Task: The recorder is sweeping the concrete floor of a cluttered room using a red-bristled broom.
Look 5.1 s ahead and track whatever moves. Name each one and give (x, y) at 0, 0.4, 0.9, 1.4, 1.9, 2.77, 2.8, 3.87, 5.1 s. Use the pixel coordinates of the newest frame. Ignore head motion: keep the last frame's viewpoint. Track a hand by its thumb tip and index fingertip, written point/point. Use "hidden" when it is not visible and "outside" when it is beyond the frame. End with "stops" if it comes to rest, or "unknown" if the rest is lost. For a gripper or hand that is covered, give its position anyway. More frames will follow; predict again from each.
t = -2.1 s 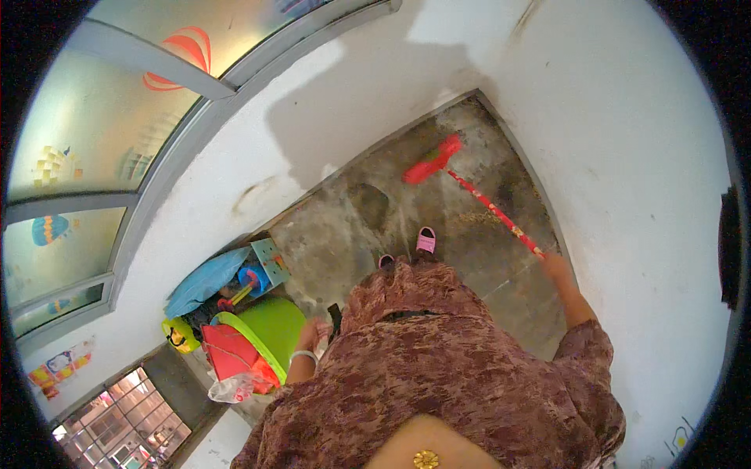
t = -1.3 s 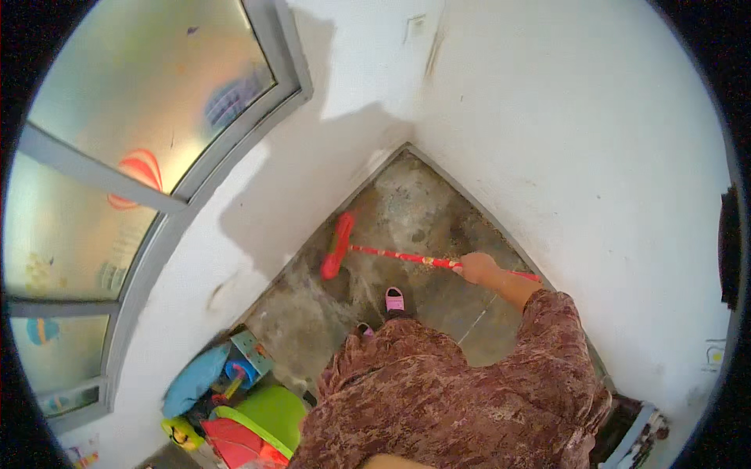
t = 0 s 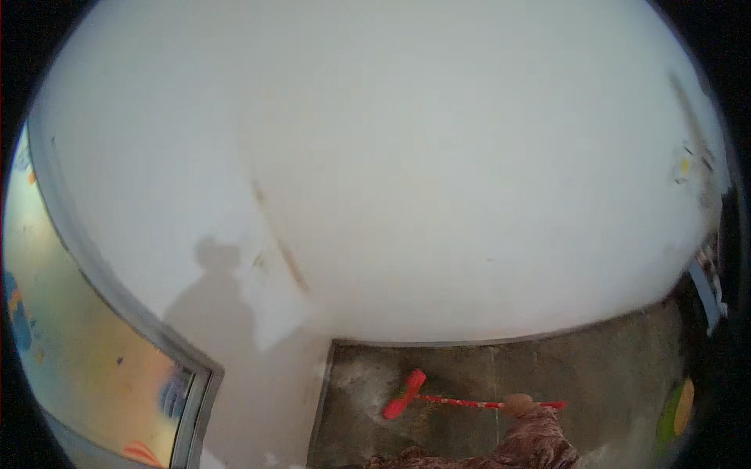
red broom: (458, 402) (513, 438) (438, 435) (375, 417) (392, 373) (378, 381) (381, 377) (384, 419) (379, 379)
left hand: (319, 397)/(321, 396) (315, 422)/(318, 422) outside outside outside outside outside outside outside
right hand: (501, 407)/(514, 410) (535, 459)/(542, 459) outside (423, 411)/(436, 408) (443, 367)/(453, 364) (421, 358)/(429, 354) (426, 353)/(434, 348) (437, 423)/(446, 421) (419, 359)/(431, 354)

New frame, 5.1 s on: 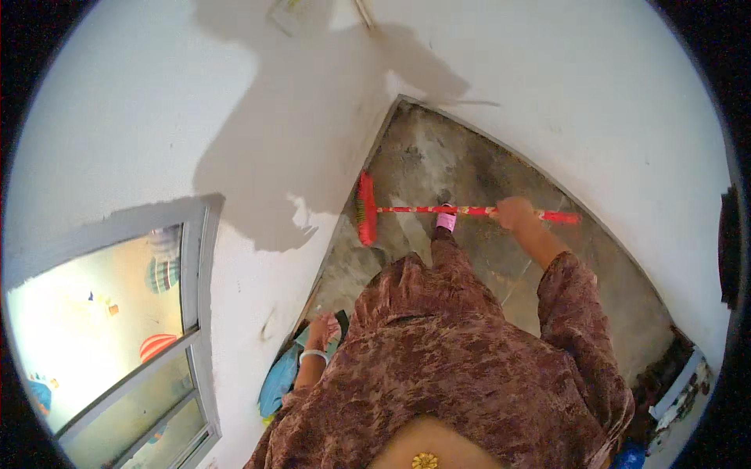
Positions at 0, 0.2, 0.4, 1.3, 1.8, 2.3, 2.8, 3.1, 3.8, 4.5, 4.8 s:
red broom: (437, 210) (462, 176) (483, 154) (473, 151) (470, 148) (472, 150) (483, 154) (474, 142) (484, 163) (528, 219) (489, 198)
left hand: (328, 312)/(331, 314) (345, 320)/(340, 315) (343, 315)/(342, 311) (330, 283)/(332, 283) (329, 286)/(329, 281) (325, 281)/(329, 280) (326, 256)/(329, 257) (352, 228)/(350, 225) (397, 204)/(394, 194) (406, 186)/(405, 178) (398, 177)/(398, 169)
right hand: (493, 214)/(507, 213) (516, 183)/(528, 182) (535, 183)/(543, 186) (529, 179)/(539, 189) (533, 180)/(546, 190) (538, 178)/(548, 189) (544, 184)/(556, 195) (529, 167)/(540, 174) (542, 198)/(550, 207) (562, 294)/(565, 309) (533, 271)/(535, 281)

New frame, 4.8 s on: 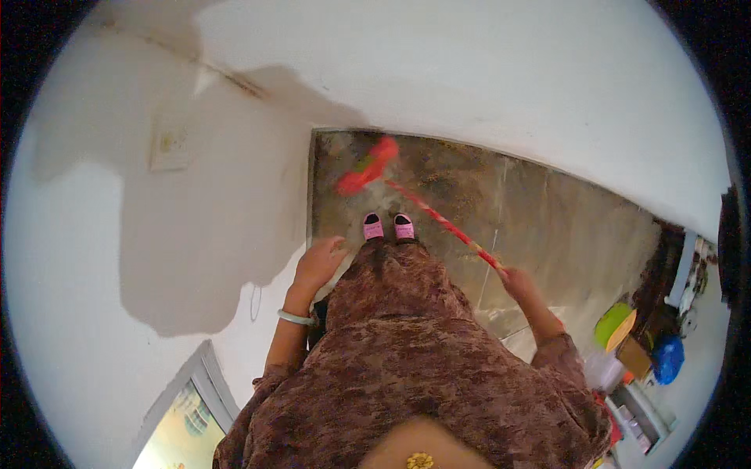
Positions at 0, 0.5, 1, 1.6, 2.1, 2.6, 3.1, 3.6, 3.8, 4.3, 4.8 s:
red broom: (434, 216) (461, 204) (507, 269) (460, 246) (508, 300) (401, 227) (350, 204) (358, 177) (329, 151) (362, 156) (336, 158)
left hand: (344, 252)/(341, 241) (328, 271)/(323, 260) (366, 286)/(362, 274) (374, 287)/(373, 275) (356, 256)/(356, 243) (383, 265)/(386, 251) (361, 273)/(356, 275) (424, 233)/(408, 241) (382, 164)/(369, 176) (463, 160)/(446, 172) (453, 145)/(439, 159)
right hand: (499, 269)/(504, 274) (507, 230)/(514, 237) (528, 331)/(528, 339) (481, 281)/(480, 290) (514, 349)/(511, 358) (433, 273)/(437, 272) (327, 222)/(331, 232) (333, 190)/(340, 194) (358, 171)/(358, 175) (358, 160)/(355, 165) (343, 155)/(345, 157)

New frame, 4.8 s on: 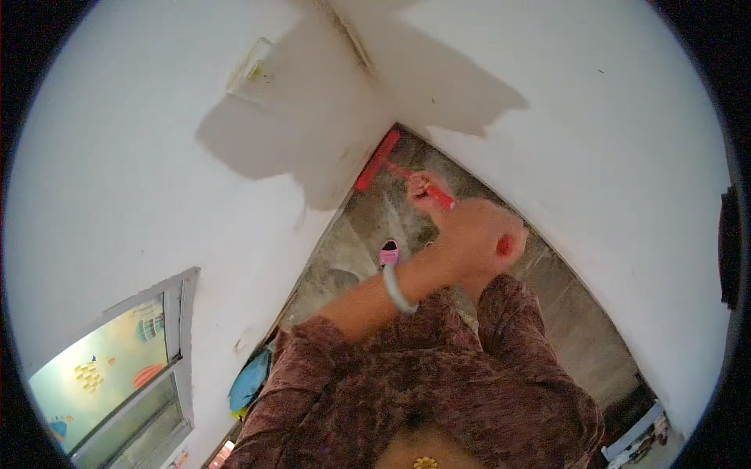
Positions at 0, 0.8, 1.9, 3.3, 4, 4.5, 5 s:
red broom: (408, 177) (417, 202) (451, 214) (410, 255) (466, 334) (374, 349) (390, 338)
left hand: (521, 241)/(501, 244) (510, 304)/(502, 299) (514, 336)/(510, 328) (435, 395)/(430, 389) (484, 441)/(482, 436) (440, 439)/(435, 437) (440, 438)/(434, 434)
right hand: (414, 173)/(414, 176) (434, 202)/(435, 206) (454, 222)/(456, 225) (420, 246)/(418, 248) (478, 321)/(474, 320) (383, 324)/(382, 324) (414, 325)/(411, 326)

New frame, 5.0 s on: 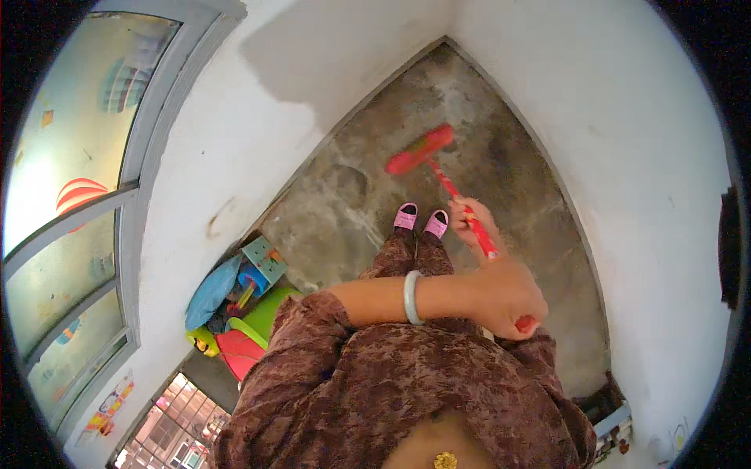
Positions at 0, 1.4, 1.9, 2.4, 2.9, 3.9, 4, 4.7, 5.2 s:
red broom: (449, 186) (553, 313) (547, 321) (493, 277) (536, 325) (578, 165) (585, 187) (598, 208) (603, 276)
left hand: (526, 324)/(519, 318) (550, 401)/(547, 395) (522, 398)/(517, 399) (507, 357)/(496, 363) (552, 362)/(544, 361) (604, 272)/(601, 265) (599, 307)/(599, 300) (603, 322)/(605, 317) (578, 374)/(581, 368)
right hand: (461, 198)/(454, 202) (533, 293)/(531, 297) (516, 278)/(514, 284) (450, 223)/(450, 230) (524, 289)/(524, 293) (541, 151)/(541, 154) (555, 183)/(553, 187) (559, 186)/(556, 188) (577, 267)/(575, 264)

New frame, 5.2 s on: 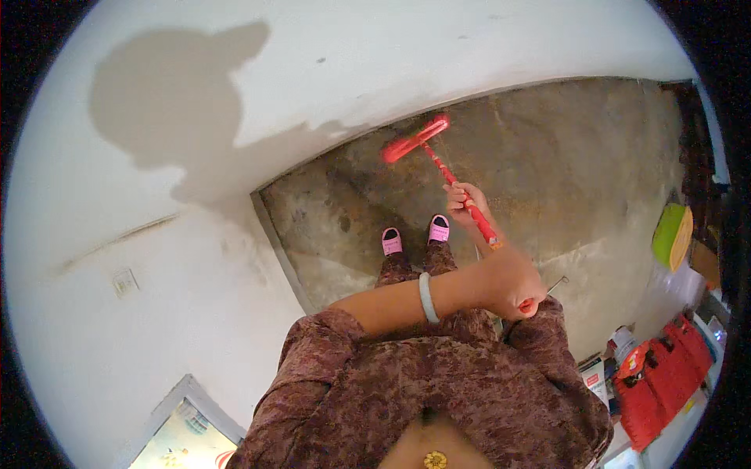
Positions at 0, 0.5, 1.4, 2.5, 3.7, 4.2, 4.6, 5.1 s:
red broom: (449, 177) (413, 175) (472, 164) (439, 179) (481, 212) (428, 258) (358, 268) (502, 265)
left hand: (525, 308)/(519, 301) (525, 260)/(520, 259) (566, 269)/(561, 264) (542, 278)/(537, 275) (555, 329)/(552, 325) (464, 399)/(456, 394) (437, 331)/(427, 333) (557, 368)/(552, 365)
right hand: (454, 184)/(448, 186) (411, 182)/(405, 187) (471, 171)/(473, 174) (445, 183)/(446, 188) (487, 214)/(484, 219) (434, 242)/(439, 248) (358, 252)/(365, 255) (508, 254)/(511, 258)

